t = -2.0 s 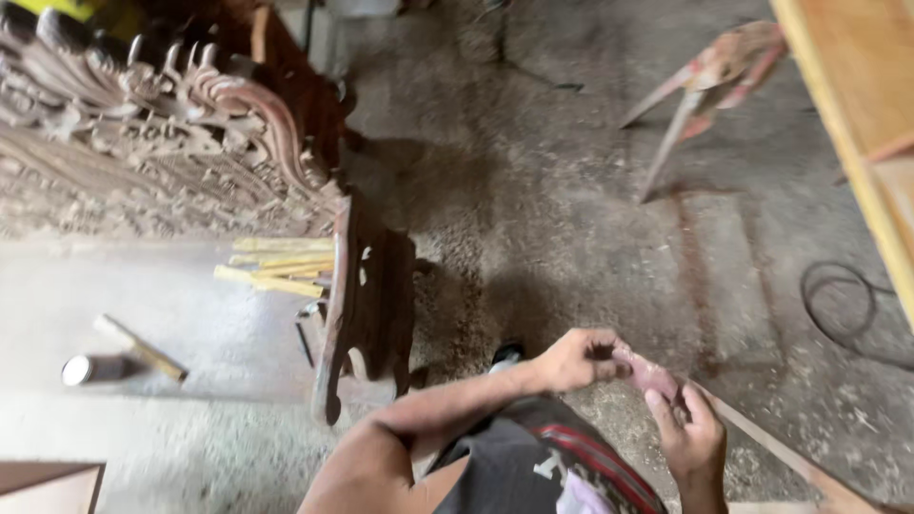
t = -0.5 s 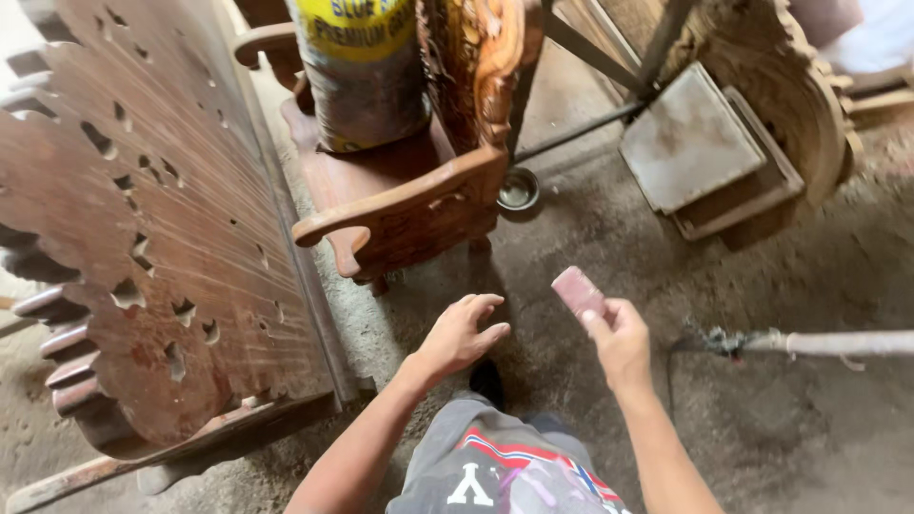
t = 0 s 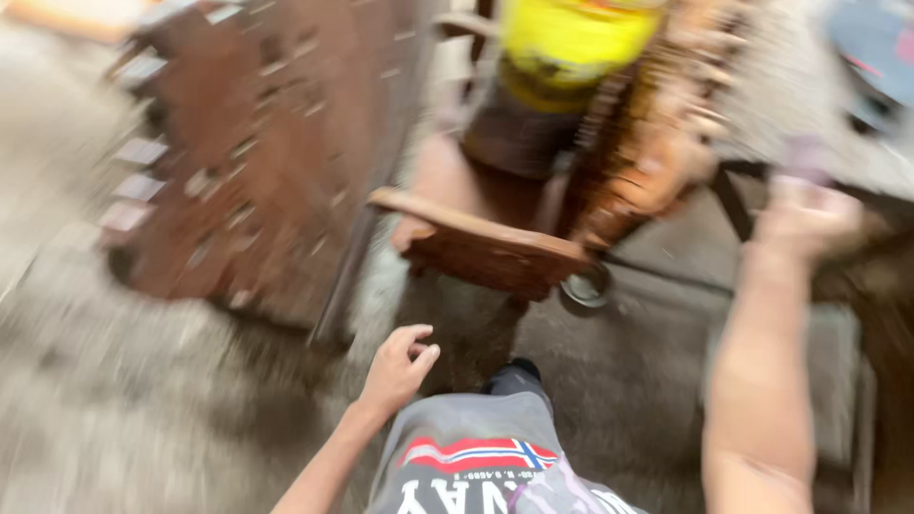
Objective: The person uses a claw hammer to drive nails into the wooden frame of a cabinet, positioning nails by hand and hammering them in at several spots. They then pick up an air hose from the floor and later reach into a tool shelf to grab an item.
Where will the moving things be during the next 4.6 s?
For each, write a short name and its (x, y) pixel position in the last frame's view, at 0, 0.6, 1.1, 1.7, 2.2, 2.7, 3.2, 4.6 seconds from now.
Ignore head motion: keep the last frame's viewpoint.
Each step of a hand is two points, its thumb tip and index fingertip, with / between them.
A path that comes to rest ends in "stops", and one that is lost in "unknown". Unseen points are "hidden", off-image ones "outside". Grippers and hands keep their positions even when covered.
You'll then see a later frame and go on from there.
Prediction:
left hand: (436, 352)/(430, 332) (329, 480)/(292, 470) outside outside outside outside outside outside
right hand: (783, 175)/(798, 175) (373, 313)/(371, 300) outside outside outside outside outside outside

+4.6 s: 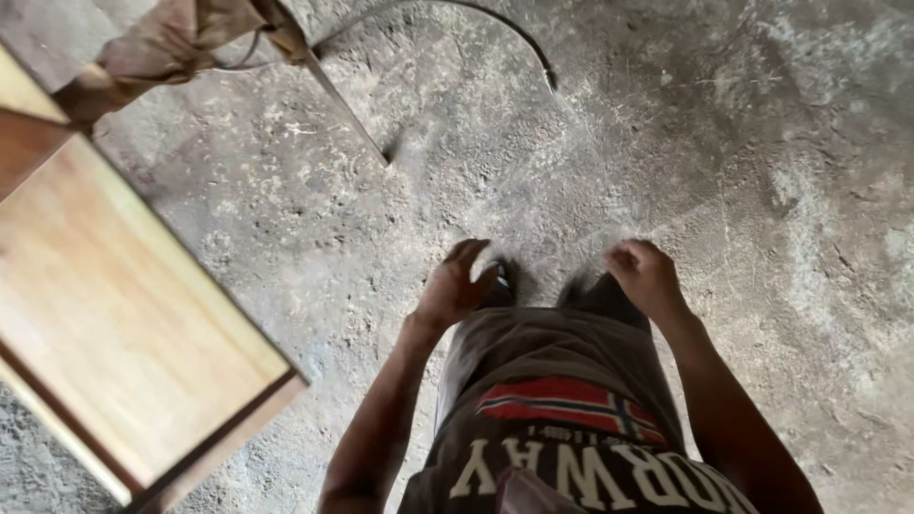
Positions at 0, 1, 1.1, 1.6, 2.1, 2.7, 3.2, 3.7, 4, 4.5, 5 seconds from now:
long reddish-brown air hose with metal nozzle: (457, 6) (457, 6) (457, 6) outside outside outside outside outside outside (383, 71) outside
left hand: (487, 278)/(483, 250) (499, 178)/(490, 177) (493, 145)/(482, 142) outside outside outside outside outside outside (291, 124)/(286, 132) (165, 282)/(170, 326)
right hand: (605, 257)/(612, 253) (551, 81)/(548, 79) (556, 63)/(553, 58) (526, 24)/(526, 38) outside outside outside outside outside (292, 232)/(296, 224) (88, 194)/(104, 190)

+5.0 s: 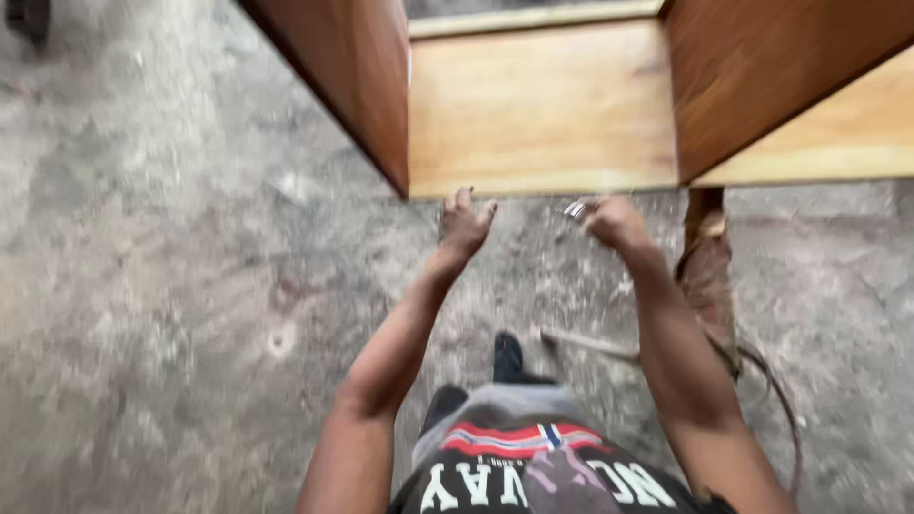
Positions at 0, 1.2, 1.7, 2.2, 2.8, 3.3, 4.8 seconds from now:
long reddish-brown air hose with metal nozzle: (778, 393) (733, 407) (644, 448) (718, 449) (793, 501) outside outside
right hand: (606, 187)/(604, 196) (552, 77)/(566, 65) (629, 202)/(635, 210) (623, 368)/(615, 348) outside outside outside

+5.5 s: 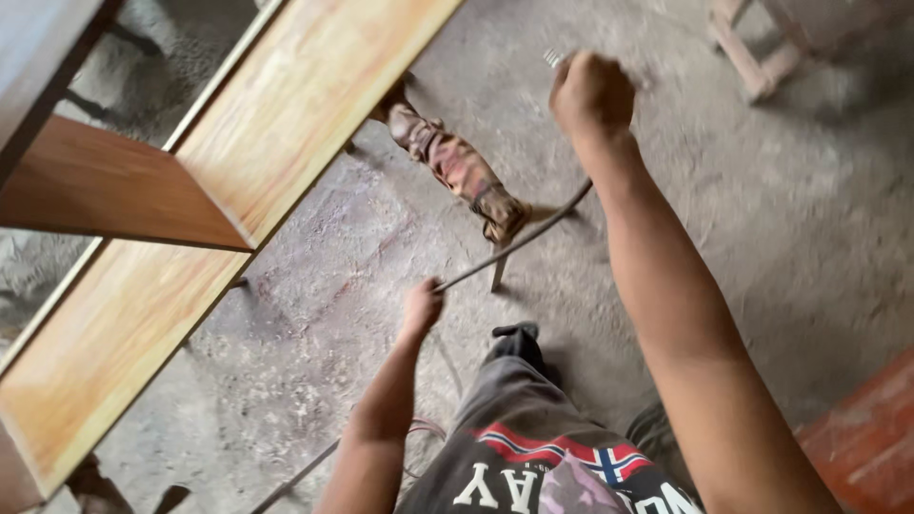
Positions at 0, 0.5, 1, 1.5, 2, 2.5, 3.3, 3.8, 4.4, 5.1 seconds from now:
long reddish-brown air hose with metal nozzle: (493, 258) (410, 35) outside outside outside outside (535, 67) outside (391, 202) (430, 199)
left hand: (451, 282)/(449, 284) (302, 113)/(287, 108) outside outside outside outside (478, 60)/(454, 74) (333, 30)/(305, 47) (368, 230)/(350, 250) (399, 201)/(381, 215)
right hand: (581, 62)/(578, 74) outside outside outside outside outside outside outside (253, 123)/(256, 118) (400, 95)/(425, 83)

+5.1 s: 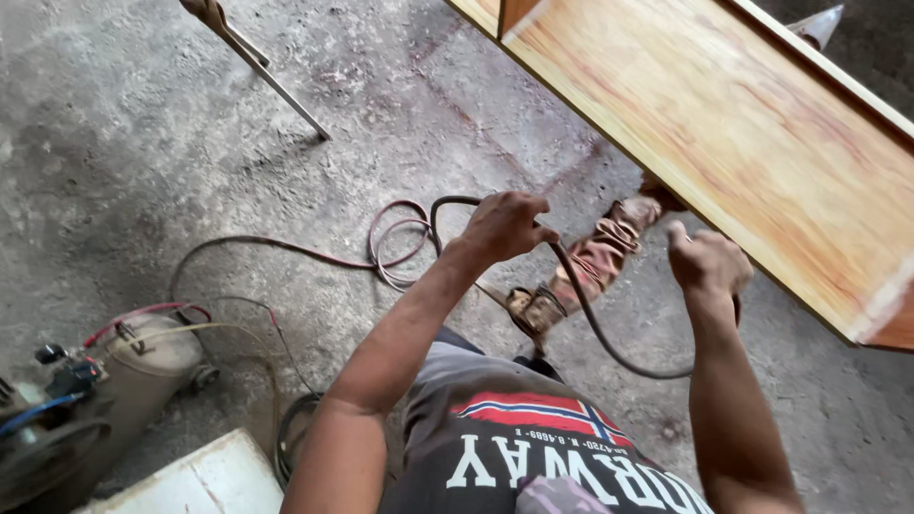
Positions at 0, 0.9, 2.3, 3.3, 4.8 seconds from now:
long reddish-brown air hose with metal nozzle: (560, 260) (326, 101) outside (277, 16) (140, 290)
left hand: (557, 241)/(543, 219) (271, 60)/(260, 50) outside outside (105, 335)/(114, 331)
right hand: (678, 225)/(690, 248) outside/(477, 10) outside outside (114, 261)/(125, 240)

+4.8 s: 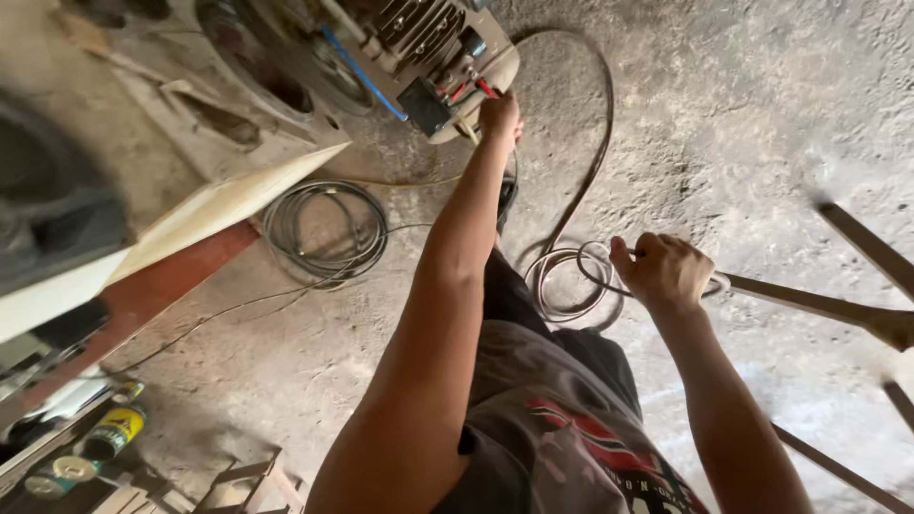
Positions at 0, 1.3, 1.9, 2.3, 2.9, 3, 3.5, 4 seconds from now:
long reddish-brown air hose with metal nozzle: (564, 257) (558, 298) hidden hidden hidden hidden hidden hidden
left hand: (514, 87)/(516, 109) (431, 344)/(444, 351) outside outside outside outside outside outside
right hand: (617, 240)/(643, 261) (538, 258)/(552, 251) outside outside outside outside outside outside

